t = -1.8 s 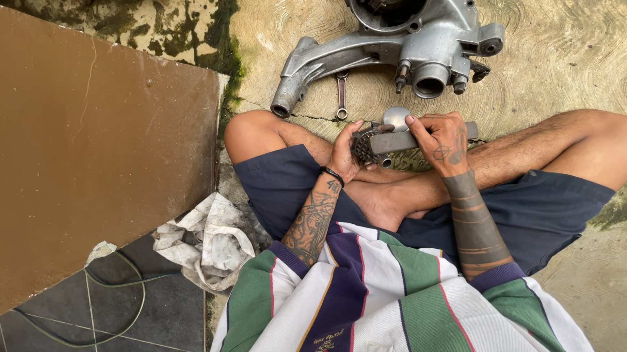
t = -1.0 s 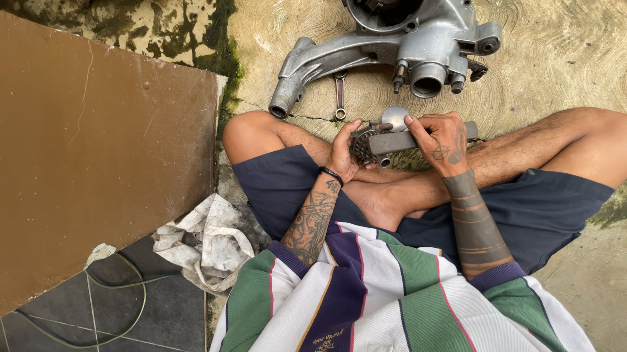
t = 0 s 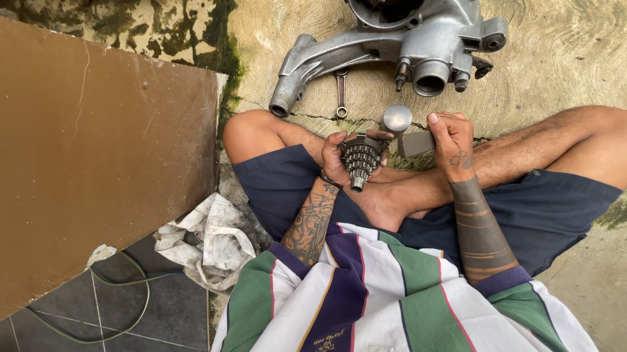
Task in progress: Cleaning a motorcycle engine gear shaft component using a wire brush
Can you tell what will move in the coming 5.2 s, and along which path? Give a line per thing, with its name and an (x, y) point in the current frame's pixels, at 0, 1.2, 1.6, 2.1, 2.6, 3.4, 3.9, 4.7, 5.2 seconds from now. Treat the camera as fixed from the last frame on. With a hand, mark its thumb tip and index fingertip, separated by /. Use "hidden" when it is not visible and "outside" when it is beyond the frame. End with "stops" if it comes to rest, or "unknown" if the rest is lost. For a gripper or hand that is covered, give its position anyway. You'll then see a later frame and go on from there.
stepped steel gear cluster: (360, 159) (367, 169) (368, 167) (363, 161) (357, 156) (348, 146) (348, 149) (346, 142) (344, 145)
flat grey wire brush: (431, 141) (429, 151) (433, 143) (423, 164) (420, 161) (419, 158) (414, 162) (411, 151) (408, 149)
left hand: (341, 134)/(391, 135) (351, 139)/(396, 132) (350, 142)/(396, 133) (345, 137)/(387, 121) (337, 137)/(379, 117) (321, 130)/(365, 106) (323, 134)/(368, 112) (322, 126)/(360, 112) (322, 125)/(357, 114)
right hand: (434, 114)/(437, 143) (419, 131)/(431, 152) (426, 124)/(435, 144) (410, 146)/(423, 164) (407, 143)/(422, 162) (419, 137)/(422, 158) (407, 140)/(420, 163) (392, 143)/(408, 145) (395, 140)/(407, 143)

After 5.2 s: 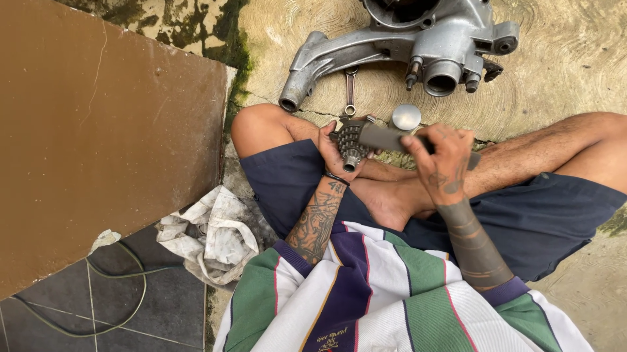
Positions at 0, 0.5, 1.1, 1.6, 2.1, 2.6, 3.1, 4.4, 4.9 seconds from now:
stepped steel gear cluster: (352, 142) (356, 144) (361, 150) (359, 148) (361, 154) (362, 138) (359, 145) (348, 152) (348, 144)
flat grey wire brush: (417, 147) (423, 145) (417, 159) (420, 148) (423, 146) (431, 159) (421, 159) (402, 175) (403, 172)
left hand: (331, 121)/(366, 112) (340, 121)/(369, 116) (340, 127)/(379, 122) (342, 121)/(376, 117) (339, 126)/(374, 119) (332, 130)/(362, 108) (323, 132)/(355, 112) (325, 117)/(367, 122) (327, 116)/(361, 120)
right hand: (405, 137)/(417, 140) (406, 135)/(421, 135) (396, 160)/(413, 152) (403, 147)/(419, 140) (407, 141)/(423, 139) (429, 151)/(429, 157) (407, 154)/(414, 152) (382, 177)/(394, 168) (384, 173)/(396, 164)

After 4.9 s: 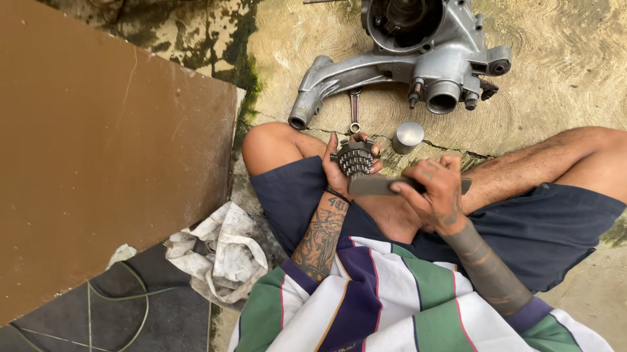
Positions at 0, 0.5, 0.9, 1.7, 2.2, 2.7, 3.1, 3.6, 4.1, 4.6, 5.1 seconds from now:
stepped steel gear cluster: (355, 159) (357, 155) (365, 141) (371, 145) (376, 142) (383, 153) (381, 157) (380, 153) (377, 153) (379, 155) (381, 162)
flat grey wire brush: (409, 185) (410, 172) (409, 186) (413, 172) (418, 171) (424, 158) (430, 153) (458, 138) (452, 139) (434, 161) (426, 176)
left hand: (333, 133)/(367, 137) (327, 130)/(374, 129) (334, 125)/(384, 128) (345, 130)/(383, 134) (345, 131)/(383, 138) (353, 134)/(390, 142) (356, 133)/(397, 147) (357, 135)/(393, 147) (353, 136)/(387, 145) (356, 137)/(387, 146) (371, 139)/(395, 153)
right hand: (391, 185)/(402, 177) (404, 168)/(408, 168) (393, 195)/(407, 172) (399, 181)/(405, 161) (402, 181)/(410, 159) (408, 166)/(420, 150) (412, 163)/(426, 145) (431, 142)/(456, 129) (430, 146)/(453, 129) (413, 170)/(429, 152) (405, 184)/(415, 171)

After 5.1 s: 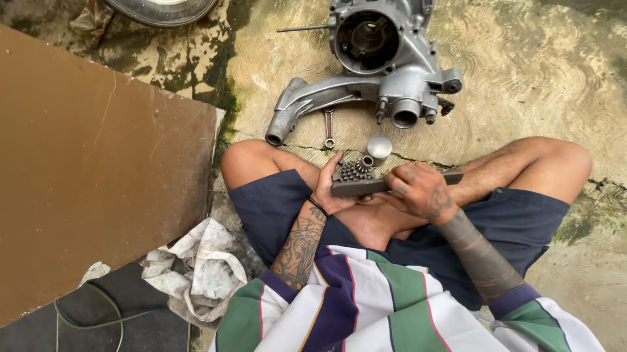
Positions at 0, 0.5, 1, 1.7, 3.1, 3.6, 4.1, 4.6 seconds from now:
stepped steel gear cluster: (356, 173) (353, 171) (360, 144) (351, 153) (357, 156) stops
flat grey wire brush: (396, 184) (405, 166) (426, 138) (389, 166) (414, 150) (415, 156) (398, 168) (388, 177)
left hand: (345, 152)/(368, 164) (340, 149)/(366, 160) (340, 134)/(362, 140) (322, 144)/(355, 142) (338, 152)/(355, 143) (340, 153)/(354, 144) (339, 149)/(356, 147) (341, 152)/(353, 155)
right hand: (377, 191)/(386, 179) (391, 174)/(403, 160) (408, 144)/(428, 131) (375, 172)/(390, 158) (400, 154)/(418, 140) (401, 160)/(416, 146) (386, 176)/(401, 161) (375, 184)/(387, 169)

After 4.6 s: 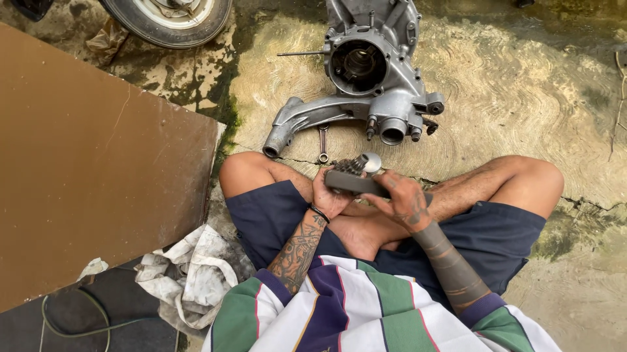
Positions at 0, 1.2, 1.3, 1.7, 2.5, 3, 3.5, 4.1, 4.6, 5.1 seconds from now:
stepped steel gear cluster: (349, 169) (357, 180) (362, 181) (383, 174) (363, 194) (348, 178) (355, 166) (319, 155) (334, 156) (317, 152)
flat grey wire brush: (376, 188) (392, 150) (383, 150) (406, 163) (380, 176) (439, 151) (405, 171) (382, 153) (368, 159) (361, 172)
left hand: (333, 163)/(344, 166) (340, 168)/(355, 162) (348, 174)/(356, 166) (360, 209)/(366, 165) (379, 209)/(367, 173) (364, 194)/(346, 163) (370, 181)/(352, 153) (322, 158)/(321, 146) (348, 162)/(342, 150) (331, 156)/(318, 144)
right hand: (364, 194)/(375, 180) (378, 168)/(383, 146) (372, 165)/(373, 150) (398, 159)/(396, 164) (370, 179)/(368, 179) (432, 168)/(426, 144) (396, 182)/(389, 158) (382, 170)/(380, 150) (367, 180)/(370, 150) (360, 194)/(361, 162)

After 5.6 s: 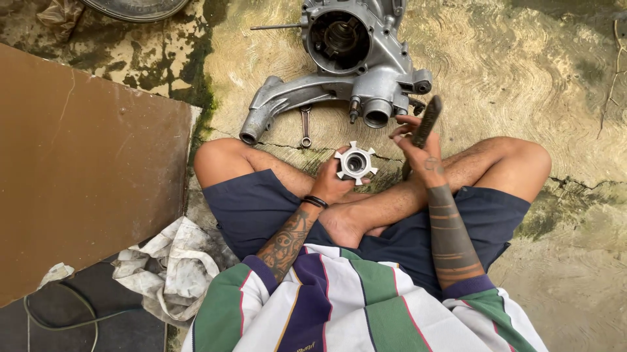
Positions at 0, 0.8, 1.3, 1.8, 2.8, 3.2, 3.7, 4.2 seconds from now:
flat grey wire brush: (423, 130) (339, 237) (284, 214) (410, 251) (415, 146) (395, 160) (399, 153) (401, 143)
left hand: (358, 180)/(352, 147) (360, 177)/(357, 152) (362, 172)/(345, 139) (359, 180)/(354, 145) (350, 181)/(350, 148) (361, 183)/(360, 156) (356, 180)/(353, 166) (350, 180)/(350, 167)
right hand: (396, 140)/(398, 116) (359, 231)/(331, 162) (345, 184)/(309, 104) (426, 208)/(399, 167) (386, 139)/(401, 133) (363, 160)/(376, 148) (372, 143)/(387, 131) (378, 129)/(396, 120)

